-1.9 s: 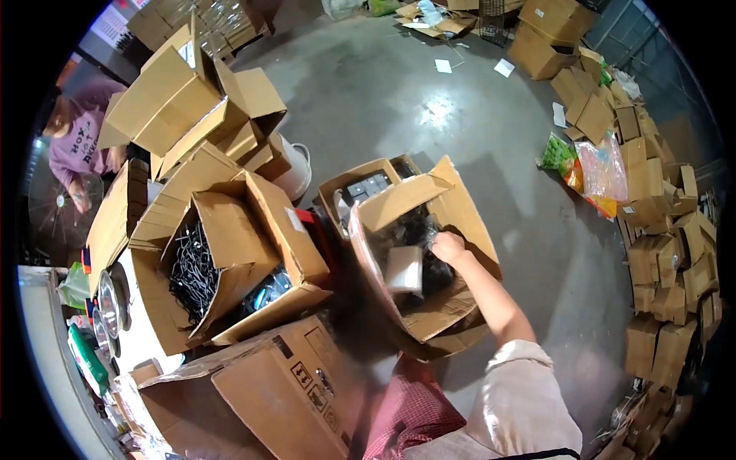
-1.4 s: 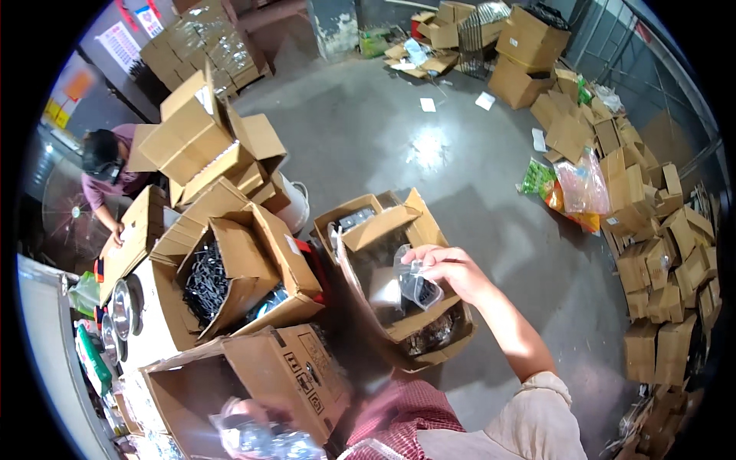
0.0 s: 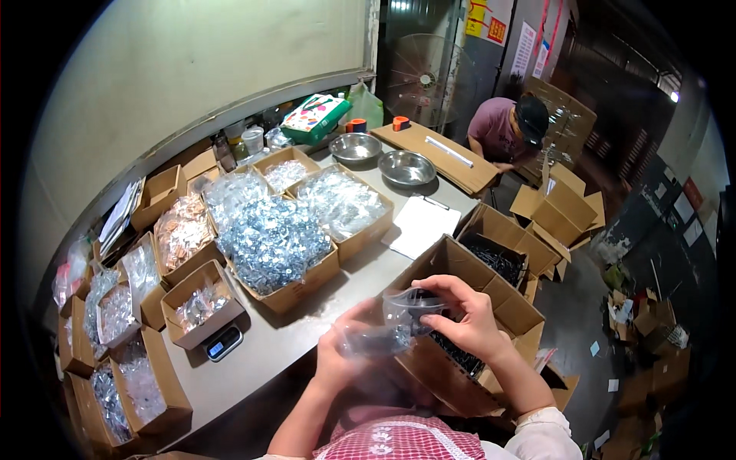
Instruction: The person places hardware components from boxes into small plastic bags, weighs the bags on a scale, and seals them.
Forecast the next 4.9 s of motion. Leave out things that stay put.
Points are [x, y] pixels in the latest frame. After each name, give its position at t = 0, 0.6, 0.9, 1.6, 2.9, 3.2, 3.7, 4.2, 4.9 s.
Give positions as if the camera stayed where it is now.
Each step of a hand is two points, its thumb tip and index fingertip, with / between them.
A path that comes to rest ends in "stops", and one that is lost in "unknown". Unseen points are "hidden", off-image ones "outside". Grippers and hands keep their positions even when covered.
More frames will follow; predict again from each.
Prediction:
small clear zip bag of dark round parts: [414, 313] [467, 320] [497, 318] [508, 323] [477, 234] [461, 239] [486, 256] [483, 258] [472, 242]
clear bag of silver metal hardware: [373, 339] [413, 328] [441, 335] [447, 306] [412, 163] [412, 163] [412, 163] [412, 163] hidden
left hand: [381, 349]/[373, 322] [409, 347]/[393, 317] [424, 341]/[428, 307] [439, 291]/[441, 277] [473, 245]/[481, 242] [463, 234]/[464, 238] [471, 240]/[469, 240] [479, 252]/[481, 248] [467, 240]/[467, 238]
right hand: [428, 318]/[426, 281] [477, 314]/[478, 312] [502, 298]/[506, 299] [513, 313]/[517, 315] [486, 249]/[489, 248] [486, 246]/[492, 245] [504, 264]/[511, 267] [486, 259]/[491, 252] [479, 244]/[485, 243]

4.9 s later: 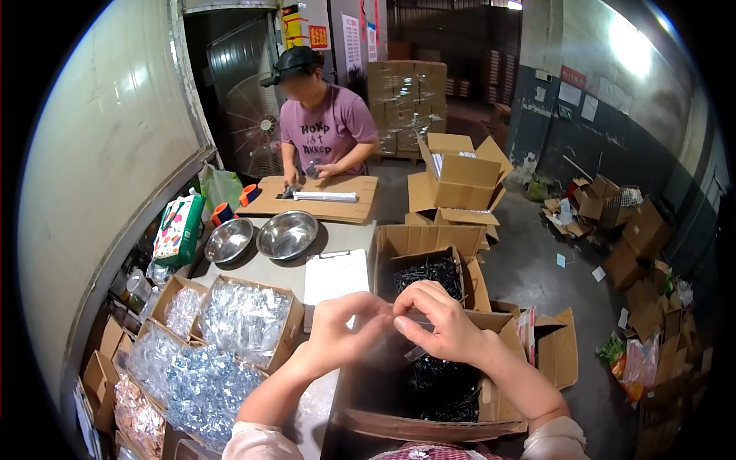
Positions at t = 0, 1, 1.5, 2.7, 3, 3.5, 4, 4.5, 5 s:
small clear zip bag of dark round parts: [392, 337] [396, 334] [393, 333] [316, 234] [353, 243] hidden hidden hidden hidden
clear packet of shiny metal brackets: hidden hidden hidden hidden hidden hidden hidden [528, 295] [289, 229]
handful of small black metal hooks: hidden hidden hidden hidden hidden hidden hidden [440, 375] [319, 310]
left hand: [386, 320]/[384, 316] [384, 308]/[382, 305] [385, 308]/[382, 306] [328, 231]/[330, 233] [441, 388]/[435, 383] [405, 400]/[388, 405] [409, 409]/[397, 416] [439, 384]/[430, 384] [323, 313]/[333, 334]
right hand: [402, 320]/[408, 314] [404, 310]/[410, 305] [402, 308]/[408, 302] [559, 361]/[558, 364] [565, 406]/[561, 407] [494, 429]/[498, 423] [505, 416]/[508, 408] [539, 291]/[534, 288] [321, 237]/[317, 244]

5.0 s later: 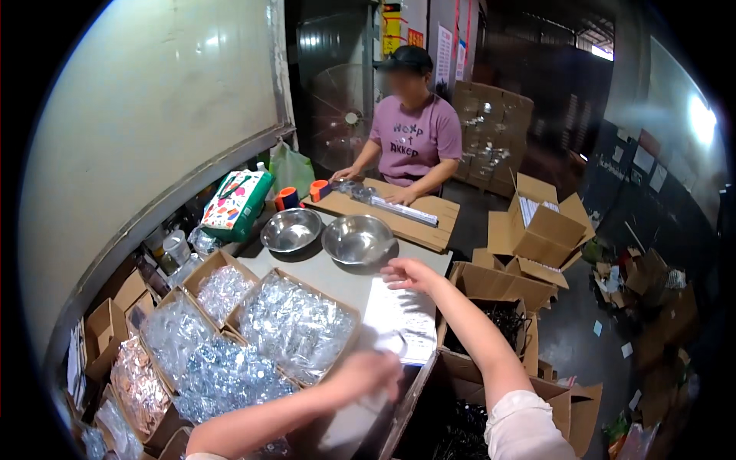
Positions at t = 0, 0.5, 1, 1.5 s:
handful of small black metal hooks: [391, 348] [343, 234] hidden hidden
left hand: [396, 354]/[398, 376] [344, 226]/[349, 233] [380, 266]/[374, 252] [398, 341]/[399, 332]
right hand: [393, 258]/[386, 262] [473, 323]/[479, 313] [457, 333]/[465, 332] [466, 321]/[470, 327]

